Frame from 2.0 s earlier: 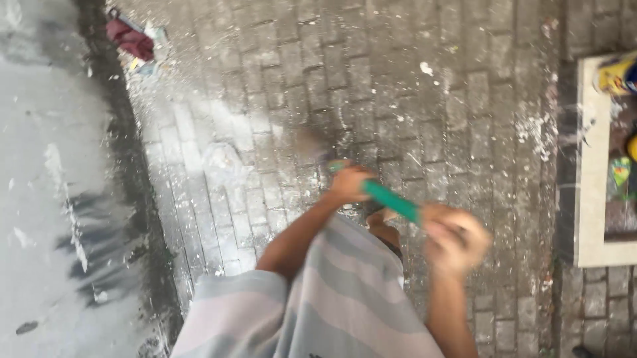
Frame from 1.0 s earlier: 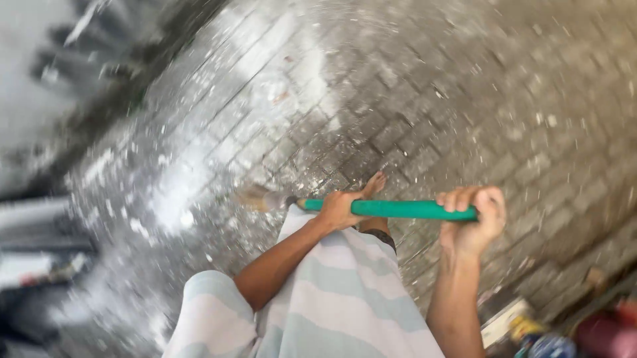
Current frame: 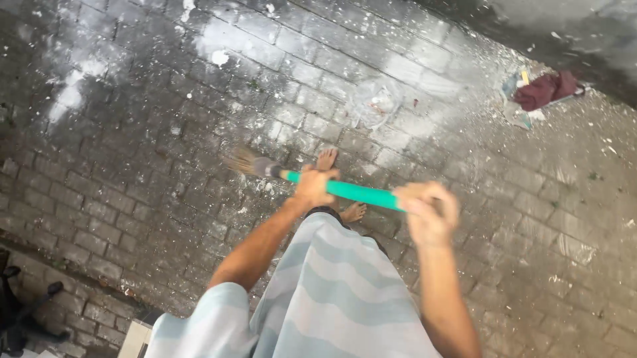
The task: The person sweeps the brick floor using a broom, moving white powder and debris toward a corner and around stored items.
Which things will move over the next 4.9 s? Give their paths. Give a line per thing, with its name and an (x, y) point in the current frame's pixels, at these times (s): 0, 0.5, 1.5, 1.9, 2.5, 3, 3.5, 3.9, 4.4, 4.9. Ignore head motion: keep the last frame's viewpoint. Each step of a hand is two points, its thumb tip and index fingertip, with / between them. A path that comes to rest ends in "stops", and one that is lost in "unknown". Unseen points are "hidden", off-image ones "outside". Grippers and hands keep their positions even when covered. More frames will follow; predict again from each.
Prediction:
broom with green handle: (330, 187) (434, 137) (548, 68) outside outside outside (589, 12) (475, 22) (577, 59) (323, 128)
clear crumpled plastic bag: (375, 102) (423, 90) (503, 69) (509, 66) (509, 66) (509, 66) (532, 80) (511, 94) stops
left hand: (332, 192)/(336, 178) (434, 161)/(445, 149) (526, 108)/(539, 96) (345, 33)/(337, 16) (489, 19)/(500, 15) outside (541, 77)/(557, 63) (448, 61)/(453, 53) (555, 97)/(557, 81) (329, 138)/(331, 134)
right hand: (415, 207)/(421, 206) (485, 162)/(495, 178) outside outside outside outside outside (575, 4)/(596, 9) outside (351, 139)/(365, 136)

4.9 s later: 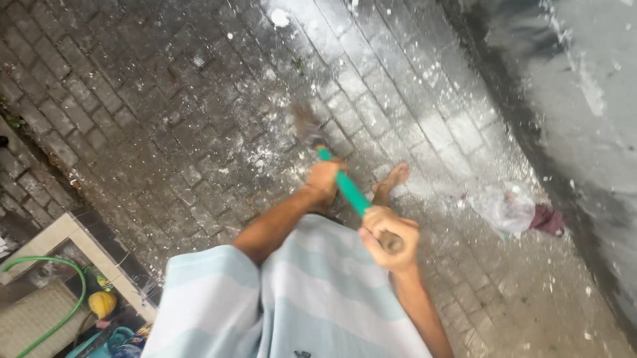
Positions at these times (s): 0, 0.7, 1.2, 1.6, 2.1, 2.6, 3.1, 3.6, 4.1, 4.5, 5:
broom with green handle: (341, 180) (360, 215) (453, 276) (541, 355) (486, 304) (466, 330) (401, 319) (363, 339) (390, 322) outside outside
left hand: (341, 178)/(344, 175) (353, 220)/(355, 207) (433, 265)/(440, 257) (509, 336)/(521, 325) (470, 288)/(467, 280) (457, 318)/(456, 302) (408, 300)/(412, 297) (375, 308)/(374, 301) (395, 304)/(403, 298) outside outside/(417, 357)
right hand: (363, 229)/(376, 238) (457, 291)/(454, 279) (480, 351)/outside outside outside outside outside outside outside outside outside

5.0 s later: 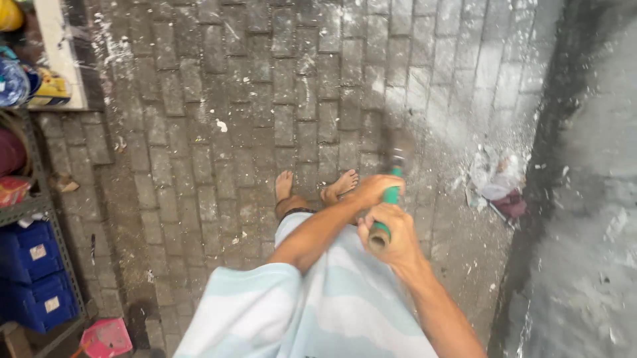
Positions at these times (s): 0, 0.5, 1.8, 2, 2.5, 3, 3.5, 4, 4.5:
broom with green handle: (391, 194) (310, 209) (462, 245) (406, 197) (395, 115) outside outside outside outside
left hand: (395, 202)/(398, 194) (332, 202)/(326, 191) (450, 247)/(460, 239) (404, 197)/(407, 186) (394, 128)/(400, 119) (464, 19)/(463, 3) outside (149, 8)/(147, 18) outside
right hand: (360, 225)/(370, 229) (314, 266)/(330, 279) (461, 308)/(472, 318) (415, 245)/(426, 253) (390, 117)/(400, 123) outside outside outside outside

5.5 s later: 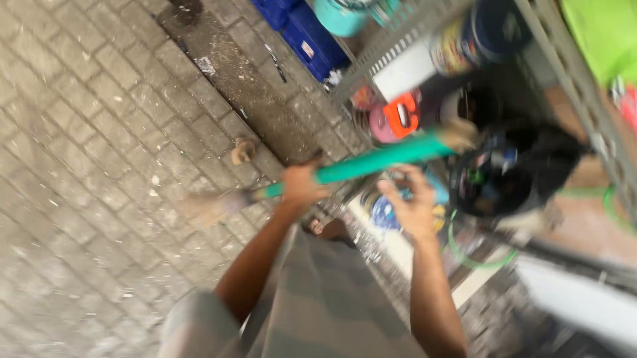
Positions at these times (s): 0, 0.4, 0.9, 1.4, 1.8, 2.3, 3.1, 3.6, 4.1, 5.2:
broom with green handle: (323, 175) (250, 214) (277, 213) (258, 228) (246, 224) (283, 185) (268, 201) (174, 206) (218, 232) (383, 203)
plastic bag with red packaging: (363, 97) (363, 97) (367, 105) (299, 151) (37, 219) stops
brown cardboard scrap: (242, 151) (242, 151) (242, 151) (242, 151) (242, 151) (235, 162) (148, 275) stops
left hand: (325, 192)/(320, 171) (262, 207)/(257, 203) (278, 204)/(274, 210) (260, 216)/(256, 223) (272, 227)/(264, 217) (309, 191)/(304, 169) (283, 204)/(282, 186) (183, 208)/(183, 202) (238, 231)/(234, 216) (382, 190)/(386, 193)
right hand: (383, 188)/(394, 171) (365, 137)/(365, 128) (372, 107)/(378, 104) (287, 163)/(287, 162) (231, 185)/(219, 181) (298, 216)/(301, 209) (296, 251)/(297, 248) (202, 221)/(201, 213) (225, 268)/(232, 263) (373, 235)/(374, 236)

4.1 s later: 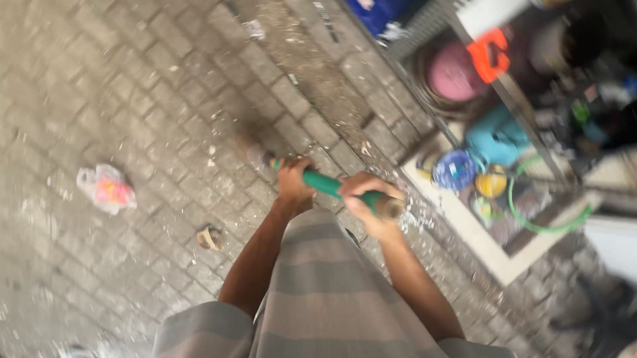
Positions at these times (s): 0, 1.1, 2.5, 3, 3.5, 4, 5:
broom with green handle: (311, 178) (453, 159) (401, 264) (357, 255) (330, 250) (265, 314) (193, 279)
white and blue plastic pouch: hidden hidden hidden (447, 111) (438, 113) (272, 268) (272, 268)
left hand: (314, 185)/(311, 170) (446, 148)/(450, 151) (385, 255)/(402, 254) (424, 116)/(426, 113) (436, 123)/(443, 121) (266, 327)/(266, 354) (168, 250)/(159, 265)
right hand: (346, 200)/(351, 194) (449, 188)/(449, 190) (421, 280)/(409, 284) unknown

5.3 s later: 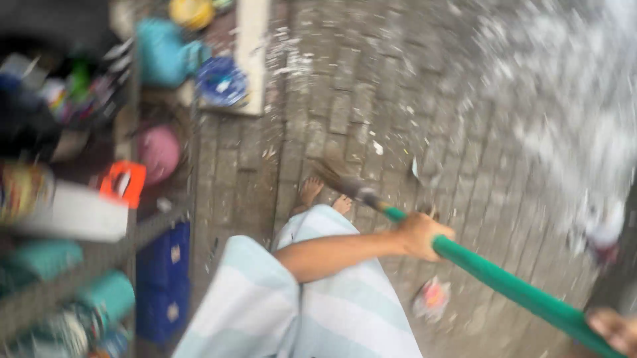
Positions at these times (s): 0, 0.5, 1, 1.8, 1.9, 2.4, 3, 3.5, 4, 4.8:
broom with green handle: (443, 246) (300, 190) (370, 19) outside outside outside outside outside outside outside
left hand: (450, 260)/(450, 246) (308, 177)/(307, 180) (366, 35)/(364, 30) outside outside outside outside outside outside outside
right hand: (564, 293)/(565, 300) (319, 196)/(325, 191) outside outside outside outside outside outside outside outside

